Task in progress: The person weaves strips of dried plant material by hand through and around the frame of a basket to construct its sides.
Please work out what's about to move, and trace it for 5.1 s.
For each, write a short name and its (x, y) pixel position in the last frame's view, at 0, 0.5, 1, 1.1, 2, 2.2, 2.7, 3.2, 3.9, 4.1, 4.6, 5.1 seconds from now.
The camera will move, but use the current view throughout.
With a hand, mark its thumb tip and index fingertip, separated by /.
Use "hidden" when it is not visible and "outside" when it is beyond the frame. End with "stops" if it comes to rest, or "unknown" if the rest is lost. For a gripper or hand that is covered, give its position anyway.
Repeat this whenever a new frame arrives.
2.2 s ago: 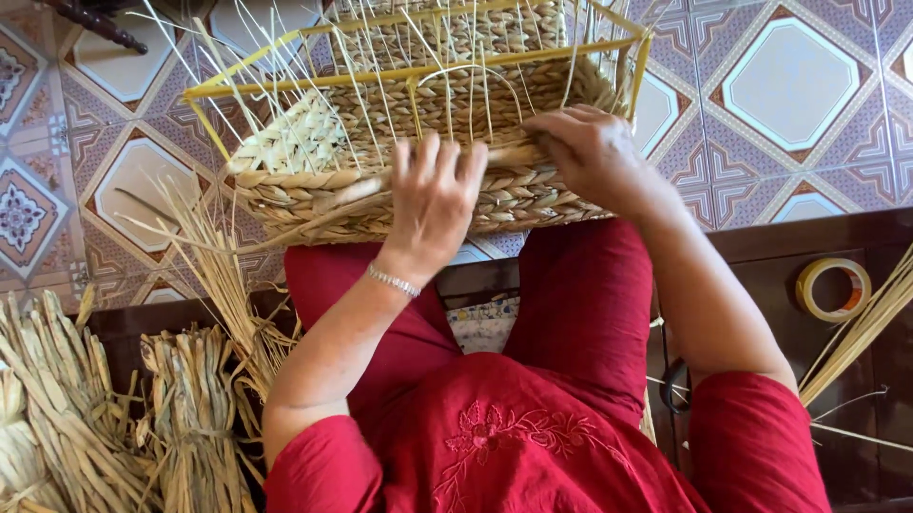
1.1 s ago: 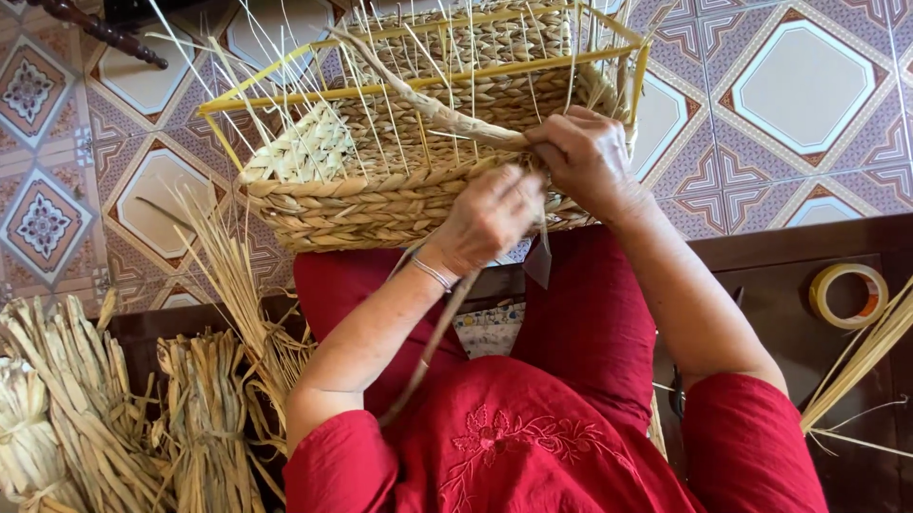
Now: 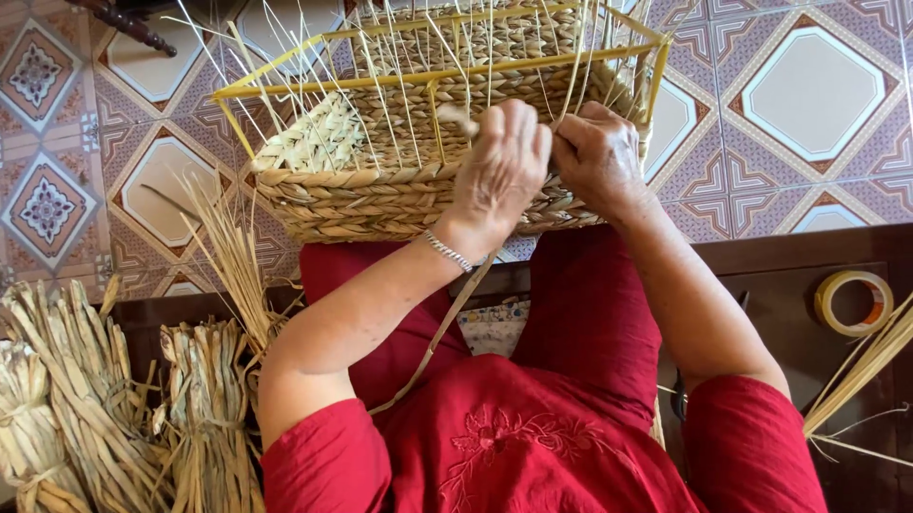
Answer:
woven basket with yellow wire frame: (445, 140) (451, 135) (456, 133) (455, 133) (452, 135) (455, 134) (451, 136) (452, 139) (462, 133) stops
dried plant strip: (459, 121) (493, 166) (442, 151) (443, 152) (451, 152) (458, 160) (475, 178) (491, 195) (479, 213) (480, 210) (469, 119) (476, 93)
long dried plant strip: (459, 302) (468, 291) (464, 288) (465, 286) (266, 226) (232, 142) (395, 81) (344, 194) (340, 226) (323, 216) (330, 208) (432, 141)
left hand: (519, 150)/(518, 132) (476, 186)/(478, 175) (491, 197)/(483, 182) (478, 189)/(480, 175) (460, 191)/(464, 173) (455, 131)/(455, 125) (509, 129)/(516, 126) (474, 164)/(473, 135) (436, 199)/(428, 196) (464, 223)/(445, 173) (485, 145)/(487, 132) (501, 156)/(505, 155)
right hand: (551, 131)/(560, 140) (535, 123)/(558, 138) (538, 112)/(567, 104) (539, 117)/(557, 114) (538, 135)/(529, 124) (534, 151)/(529, 137) (541, 137)/(539, 131) (520, 147)/(519, 146) (543, 120)/(540, 135) (533, 122)/(542, 112) (526, 148)/(519, 136) (529, 141)/(533, 133)

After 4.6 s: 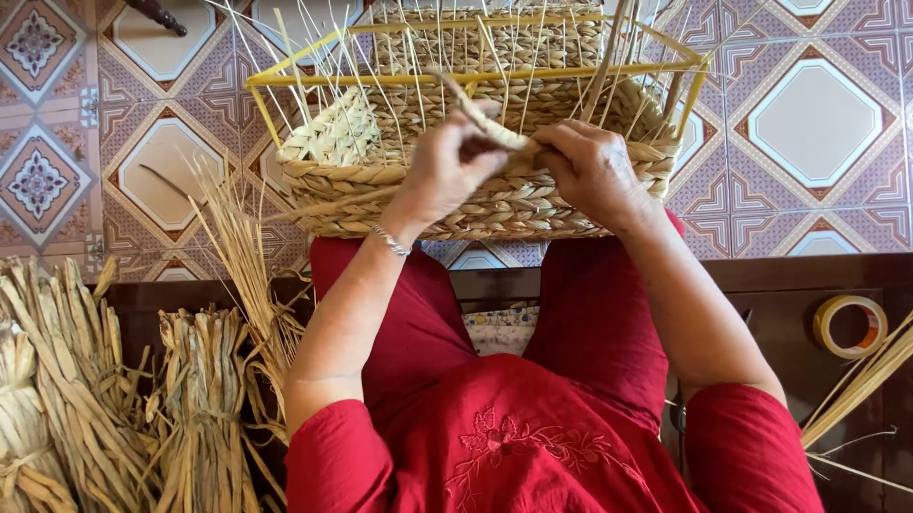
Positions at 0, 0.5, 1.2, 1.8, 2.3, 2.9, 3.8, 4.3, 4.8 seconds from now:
dried plant strip: (482, 121) (491, 96) (470, 165) hidden hidden (476, 204) (481, 93) hidden hidden
long dried plant strip: (342, 204) (445, 142) (472, 215) (291, 129) (412, 62) (333, 207) (346, 248) (347, 282) (447, 180)
left hand: (497, 148)/(499, 135) (511, 159)/(515, 158) (453, 178)/(445, 170) (464, 156)/(466, 151) (492, 141)/(493, 145) (420, 169)/(426, 162) (469, 140)/(478, 113) (450, 167)/(459, 158) (438, 156)/(420, 161)
right hand: (538, 151)/(531, 139) (540, 145)/(544, 137) (524, 127)/(529, 128) (514, 152)/(509, 141) (525, 136)/(521, 128) (499, 142)/(505, 140) (500, 129)/(495, 121) (496, 138)/(486, 119) (682, 156)/(707, 137)

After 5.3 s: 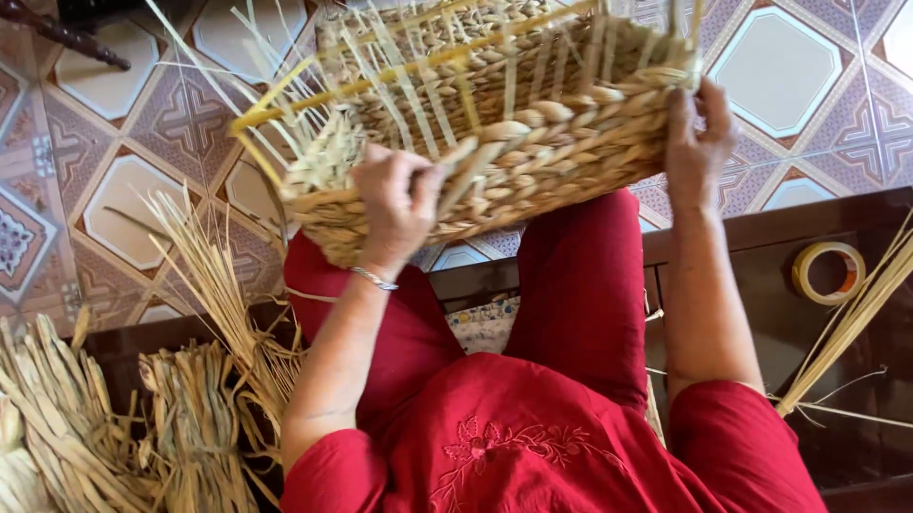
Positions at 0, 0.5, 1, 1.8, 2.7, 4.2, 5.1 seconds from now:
woven basket with yellow wire frame: (478, 125) (502, 120) (513, 126) (454, 122) (471, 115) (497, 109) (503, 106)
long dried plant strip: (459, 171) (479, 179) (443, 241) (482, 224) (432, 247) (333, 50) (429, 153)
wide dried plant strip: hidden hidden hidden (172, 416) (174, 369) (320, 260) (446, 276)
left hand: (443, 161)/(427, 171) (457, 164)/(444, 169) (443, 168)/(432, 176) (168, 385)/(150, 383) (275, 245)/(263, 243) (454, 153)/(454, 137) (402, 175)/(404, 164)
right hand: (676, 97)/(685, 82) (501, 121)/(505, 102) (508, 124)/(513, 114) (540, 106)/(539, 101) (510, 116)/(503, 107) (489, 128)/(486, 122) (470, 126)/(476, 125)

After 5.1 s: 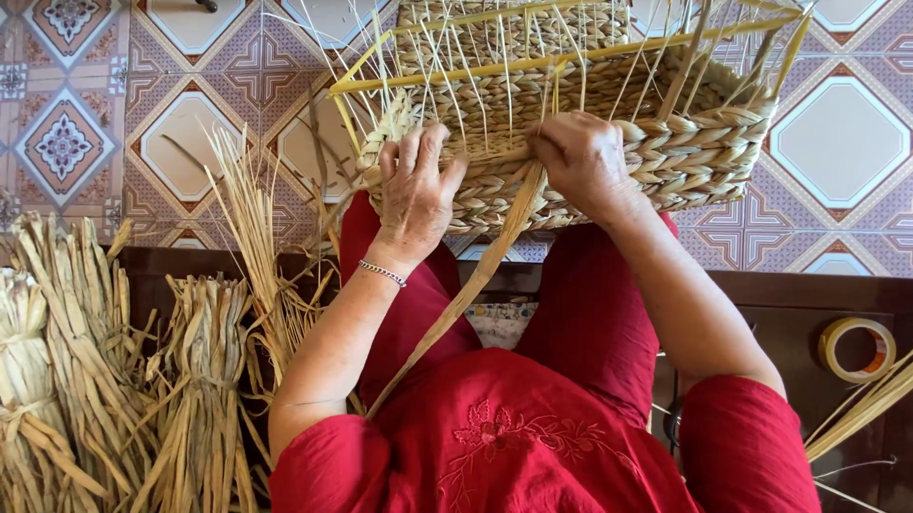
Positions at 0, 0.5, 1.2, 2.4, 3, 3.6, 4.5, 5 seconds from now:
woven basket with yellow wire frame: (568, 121) (572, 118) (565, 121) (568, 120) (569, 117) (569, 116) (491, 137) (488, 135)
long dried plant strip: (485, 154) (431, 162) (387, 218) (404, 313) (419, 90) (476, 181) (416, 141) (393, 133)
wide dried plant strip: (478, 278) (507, 196) (382, 79) (313, 225) (315, 242) (351, 119) (466, 244) (447, 251)
thick dried plant strip: hidden hidden hidden hidden hidden hidden (166, 289) (200, 249)
left hand: (452, 171)/(458, 161) (499, 216)/(482, 166) (502, 150)/(503, 132) (471, 179)/(468, 167) (482, 152)/(482, 141) (494, 171)/(491, 169) (210, 276)/(204, 273) (209, 255)/(209, 253)
right hand: (531, 136)/(537, 136) (527, 133)/(520, 135) (534, 148)/(533, 135) (518, 130)/(526, 111) (506, 143)/(502, 139) (502, 142)/(499, 141) (537, 143)/(529, 140) (512, 146)/(504, 144)

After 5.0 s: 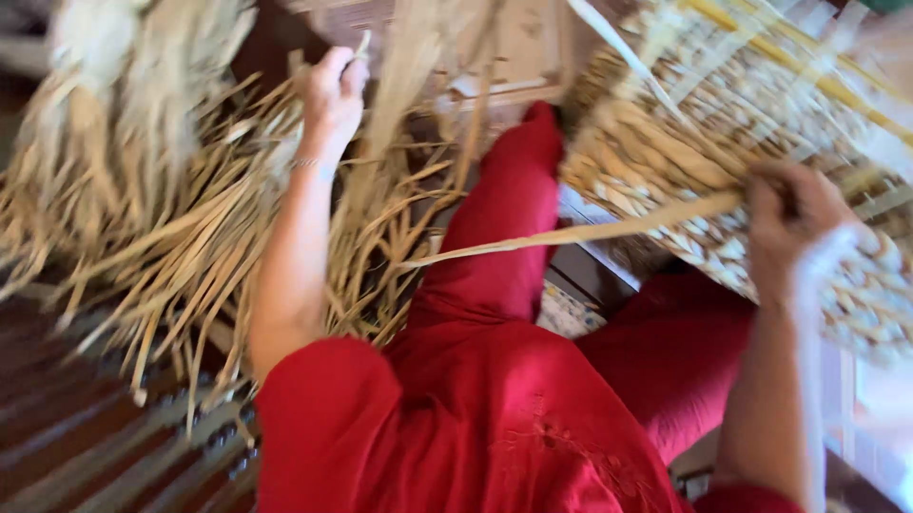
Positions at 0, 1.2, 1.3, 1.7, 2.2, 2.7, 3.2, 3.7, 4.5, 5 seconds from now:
woven basket with yellow wire frame: (749, 157) (857, 213) (866, 216) stops
long dried plant strip: (649, 83) (619, 96) (624, 97) (584, 89) hidden hidden hidden hidden hidden hidden
wide dried plant strip: (599, 231) (708, 213) (691, 218) (660, 29) (556, 126) (647, 207) (658, 201) (667, 198) (682, 5) (611, 93)
thick dried plant strip: (357, 54) (646, 148) (651, 149) (698, 117) (765, 72) (580, 33) (527, 111) (559, 97) (562, 100) (479, 233)
left hand: (360, 67)/(361, 65) (664, 238)/(682, 207) (631, 236)/(646, 212) (716, 167)/(719, 158) (712, 160)/(708, 164) (663, 132)/(700, 116) (636, 169)/(635, 143) (616, 178)/(629, 150) (691, 169)/(711, 155) (678, 197)/(682, 200)
right hand: (763, 185)/(759, 177) (781, 185)/(817, 161) (783, 179)/(782, 162) (753, 191)/(757, 178) (759, 184)/(769, 176) (742, 181)/(741, 182) (754, 155)/(776, 152) (723, 201)/(732, 164) (736, 176)/(744, 170) (735, 155)/(733, 164)

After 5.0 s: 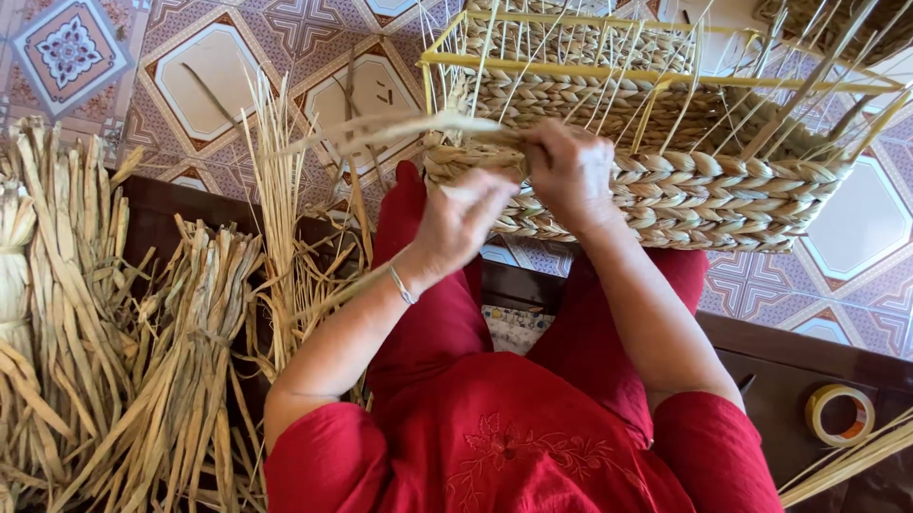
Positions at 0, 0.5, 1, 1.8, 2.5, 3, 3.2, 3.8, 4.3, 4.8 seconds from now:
wide dried plant strip: (407, 128) (470, 160) (458, 159) (455, 193) (452, 222) hidden hidden hidden hidden hidden
thick dried plant strip: (357, 285) (478, 198) (312, 232) (371, 141) (463, 159) (421, 170) (319, 188) (333, 240) (388, 241) (436, 241)
left hand: (499, 184)/(507, 184) (450, 168)/(446, 153) (426, 200)/(413, 203) (493, 143)/(494, 133) (457, 175)/(445, 158) (433, 188)/(425, 182) (437, 133)/(434, 111) (485, 123)/(490, 105) (471, 180)/(463, 143) (443, 158)/(430, 161)
right hand: (526, 132)/(530, 140) (522, 133)/(526, 147) (507, 139)/(497, 132) (521, 139)/(520, 132) (513, 132)/(524, 122) (495, 158)/(488, 142) (495, 158)/(495, 153) (510, 145)/(513, 141) (494, 152)/(484, 147) (493, 135)/(498, 139)

